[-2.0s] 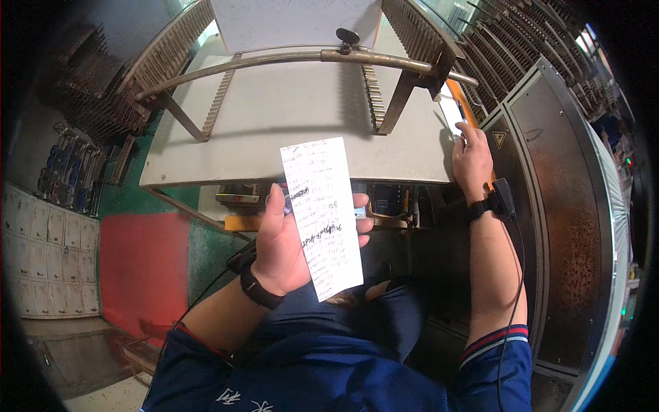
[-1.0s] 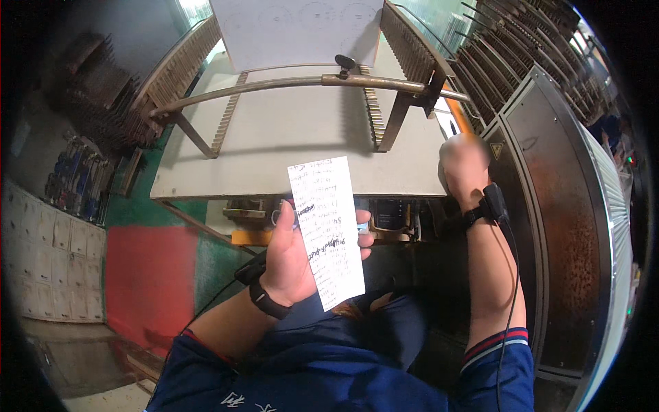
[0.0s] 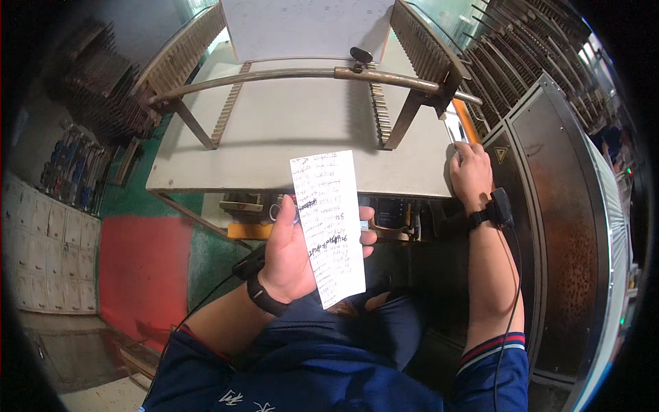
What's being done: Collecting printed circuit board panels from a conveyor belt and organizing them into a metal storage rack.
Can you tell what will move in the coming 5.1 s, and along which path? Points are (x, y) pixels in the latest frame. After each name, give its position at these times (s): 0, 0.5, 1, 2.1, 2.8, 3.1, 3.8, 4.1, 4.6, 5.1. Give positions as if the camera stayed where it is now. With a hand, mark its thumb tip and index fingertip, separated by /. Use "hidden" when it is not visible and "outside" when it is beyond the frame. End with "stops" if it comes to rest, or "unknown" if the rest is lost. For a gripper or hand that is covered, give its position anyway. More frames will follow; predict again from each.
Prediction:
handwritten paper slip: (325, 231) (326, 229) (327, 226) (328, 220) (271, 228) (291, 226) (323, 274) (357, 267) (350, 295) (344, 273)
right hand: (459, 156)/(458, 146) (459, 156)/(459, 144) (461, 156)/(460, 144) (462, 158)/(463, 145) (468, 173)/(467, 153) (407, 283)/(409, 257) (387, 280)/(384, 271) (424, 254)/(419, 246) (400, 252)/(393, 244) (540, 154)/(540, 133)

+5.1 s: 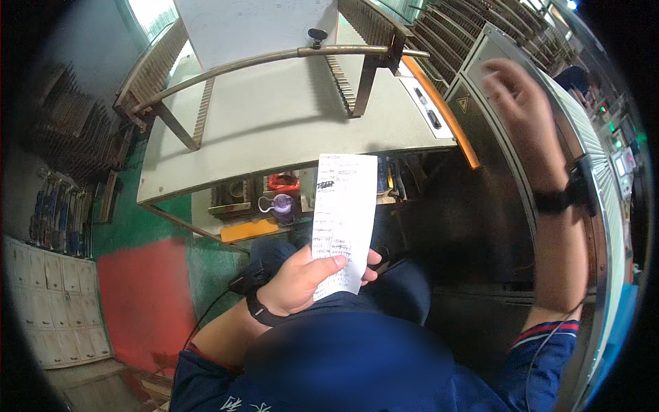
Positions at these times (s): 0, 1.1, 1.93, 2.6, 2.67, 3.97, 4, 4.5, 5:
handwritten paper slip: (343, 229) (325, 209) (318, 207) (301, 191) (305, 190) (308, 206) (306, 205) (308, 218) (327, 215)
black marker pen: (428, 109) (428, 109) (428, 109) (441, 129) (458, 143) (381, 254) (376, 254) (455, 116) (430, 114)
left hand: (343, 259)/(365, 243) (328, 227)/(350, 215) (279, 203)/(336, 198) (264, 199)/(323, 180) (266, 196)/(325, 178) (276, 226)/(333, 198) (277, 225)/(332, 197) (306, 230)/(324, 218) (322, 224)/(336, 219)
right hand: (493, 87)/(489, 71) (549, 92)/(556, 88) (445, 102)/(444, 86) (455, 133)/(450, 110) (461, 143)/(466, 118) (346, 240)/(344, 230) (344, 245)/(341, 234) (444, 113)/(447, 104) (433, 182)/(433, 165)

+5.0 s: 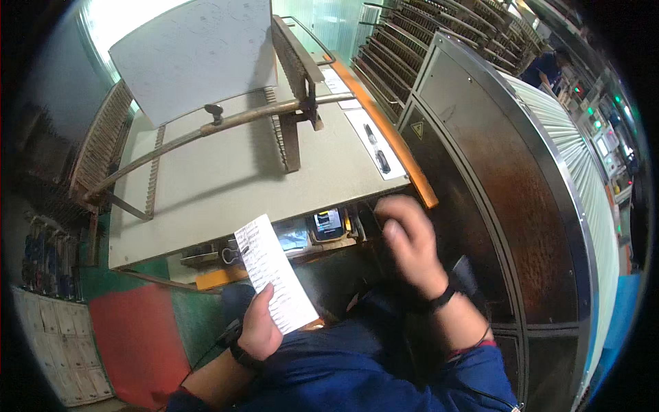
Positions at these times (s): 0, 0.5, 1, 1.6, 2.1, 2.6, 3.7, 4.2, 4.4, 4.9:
handwritten paper slip: (275, 274) (377, 241) (385, 216) (382, 215) (382, 215) (379, 209) (382, 218) (384, 222) (383, 224) (375, 217)
left hand: (270, 285)/(285, 276) (282, 308)/(278, 291) (225, 330)/(219, 336) (232, 356)/(227, 362) (230, 350)/(227, 358) (228, 344)/(226, 353) (366, 253)/(369, 232) (378, 227)/(378, 210) (378, 228)/(377, 206) (291, 297)/(291, 271)
right hand: (379, 233)/(378, 213) (397, 258)/(396, 255) (398, 231)/(399, 229) (392, 218)/(393, 222) (390, 219)/(393, 221) (384, 225)/(388, 229) (384, 234)/(386, 239) (384, 236)/(384, 240) (383, 239)/(385, 242) (375, 234)/(378, 233)

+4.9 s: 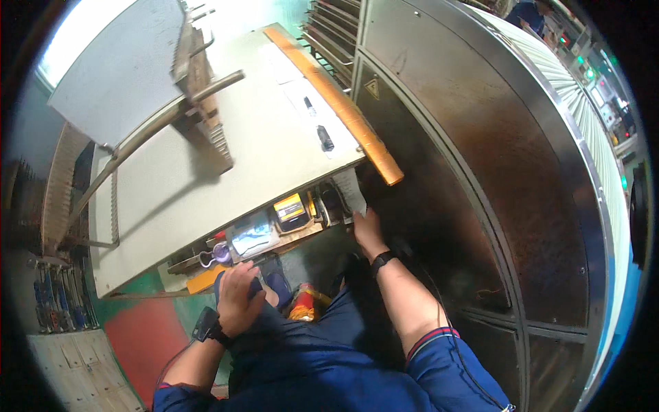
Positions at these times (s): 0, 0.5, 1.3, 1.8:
left hand: (263, 297)/(257, 271) (214, 302)/(202, 276) (110, 180)/(104, 172) unknown
right hand: (353, 211)/(357, 208) (322, 224)/(321, 215) (498, 306)/(525, 274) unknown

